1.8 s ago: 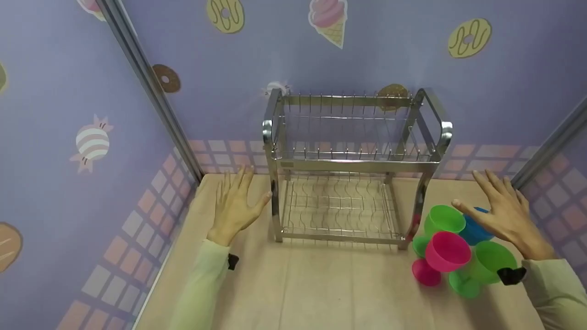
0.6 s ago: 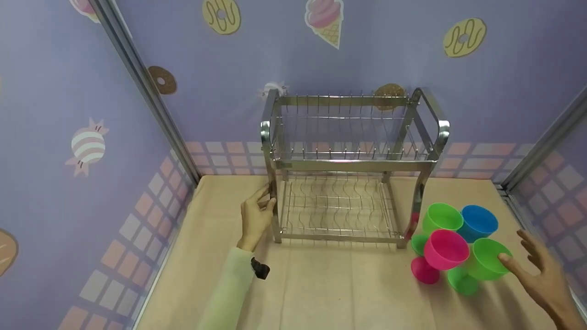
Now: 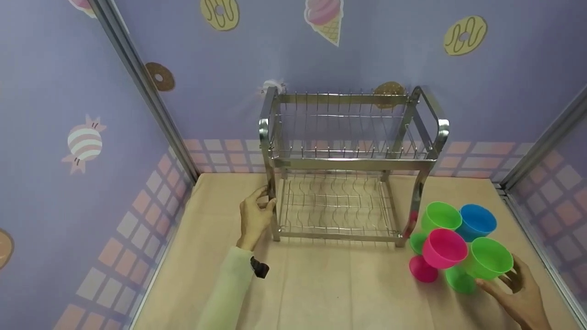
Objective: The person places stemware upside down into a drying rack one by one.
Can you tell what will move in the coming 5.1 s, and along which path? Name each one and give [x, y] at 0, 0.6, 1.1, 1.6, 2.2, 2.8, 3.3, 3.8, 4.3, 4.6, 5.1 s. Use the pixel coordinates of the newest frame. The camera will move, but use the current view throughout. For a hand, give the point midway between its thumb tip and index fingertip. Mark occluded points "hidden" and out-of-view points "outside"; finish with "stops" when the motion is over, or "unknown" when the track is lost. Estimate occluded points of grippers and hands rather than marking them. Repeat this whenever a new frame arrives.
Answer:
green plastic goblet: [482, 263] [481, 264] [483, 263] [495, 258] [512, 235] [457, 211] [418, 206] [392, 207] [375, 211] [373, 213] [365, 208]
left hand: [270, 190] [270, 191] [270, 192] [270, 192] [269, 192] [274, 189] [297, 194] [321, 198] [339, 205] [342, 207] [332, 204]
right hand: [487, 259] [472, 259] [474, 259] [485, 256] [502, 235] [457, 211] [413, 206] [386, 205] [370, 209] [367, 210] [374, 216]

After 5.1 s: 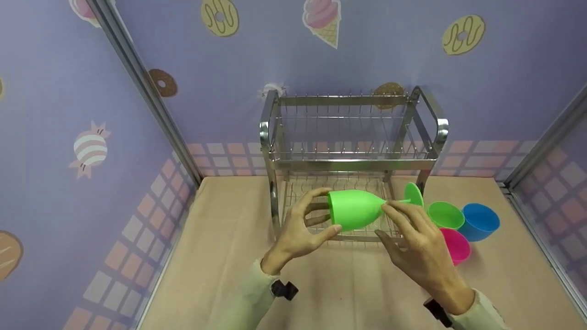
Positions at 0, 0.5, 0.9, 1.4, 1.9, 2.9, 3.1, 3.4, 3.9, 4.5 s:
green plastic goblet: [365, 208] [371, 209] [376, 210] [382, 199] [404, 146] [405, 95] [404, 99] [402, 107] [402, 110] [403, 112]
left hand: [333, 205] [338, 212] [343, 214] [332, 205] [280, 191] [272, 192] stops
right hand: [374, 216] [382, 211] [377, 202] [381, 190] [398, 140] [394, 88] [394, 92] [394, 99] stops

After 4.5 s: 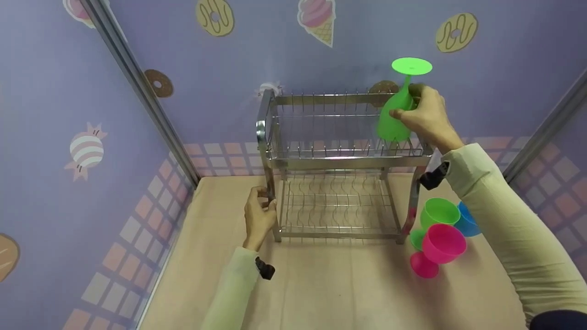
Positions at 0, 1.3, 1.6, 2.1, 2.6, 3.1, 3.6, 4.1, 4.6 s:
pink plastic goblet: [439, 248] [439, 248] [439, 248] [439, 248] [439, 250] [439, 250] [439, 243] [423, 226] [403, 218]
left hand: [270, 192] [270, 195] [270, 195] [270, 196] [270, 197] [270, 198] [270, 197] [274, 194] [301, 202]
right hand: [393, 99] [468, 168] [475, 204] [463, 240] [439, 243] [433, 243] [435, 239] [424, 225] [398, 217]

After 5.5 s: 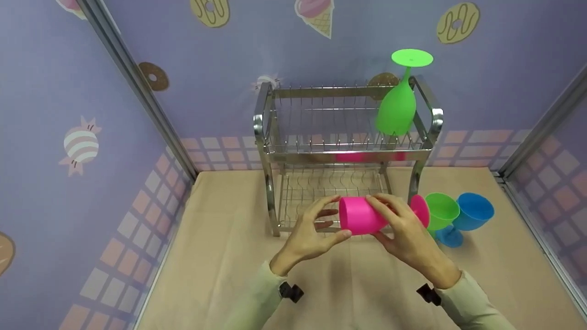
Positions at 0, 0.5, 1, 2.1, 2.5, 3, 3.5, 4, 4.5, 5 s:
pink plastic goblet: [373, 214] [371, 216] [365, 215] [361, 209] [361, 207] [363, 184] [367, 132] [361, 90] [358, 89] [358, 100]
left hand: [343, 210] [344, 212] [341, 210] [335, 212] [335, 212] [309, 199] [277, 187] [265, 185] [269, 187] [269, 188]
right hand: [365, 214] [361, 215] [367, 217] [364, 206] [364, 201] [366, 177] [365, 125] [356, 83] [353, 81] [354, 93]

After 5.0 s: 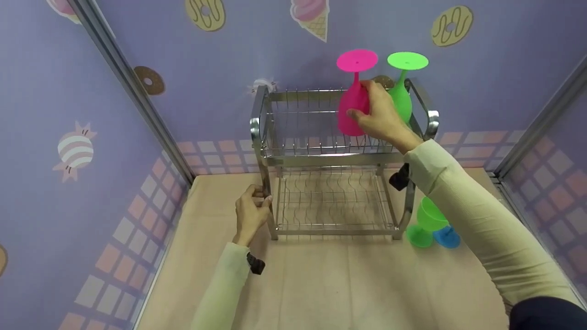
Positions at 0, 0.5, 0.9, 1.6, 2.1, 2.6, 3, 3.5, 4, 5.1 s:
blue plastic goblet: [449, 236] [449, 236] [449, 236] [449, 236] [449, 236] [449, 236] [449, 236] [449, 236] [466, 220] [490, 203]
right hand: [350, 96] [350, 96] [353, 95] [378, 100] [422, 123] [466, 155] [489, 183] [482, 210] [464, 217] [483, 199]

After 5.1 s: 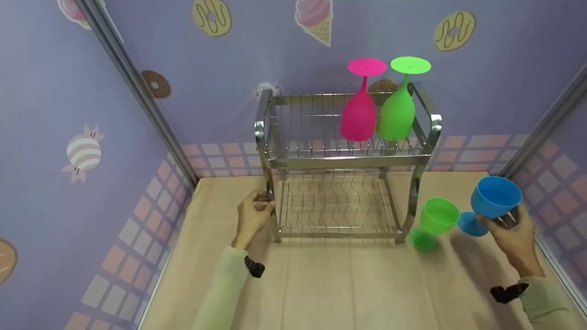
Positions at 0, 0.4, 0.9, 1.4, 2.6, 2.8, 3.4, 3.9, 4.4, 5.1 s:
blue plastic goblet: [491, 204] [499, 187] [471, 183] [431, 191] [373, 218] [372, 219] [367, 222] [369, 217] [372, 215] [372, 209]
left hand: [270, 195] [267, 196] [274, 195] [293, 196] [339, 216] [341, 216] [340, 217] [336, 217] [341, 219] [336, 215]
right hand: [487, 202] [494, 190] [469, 185] [432, 191] [369, 217] [366, 219] [363, 222] [378, 225] [379, 205] [374, 195]

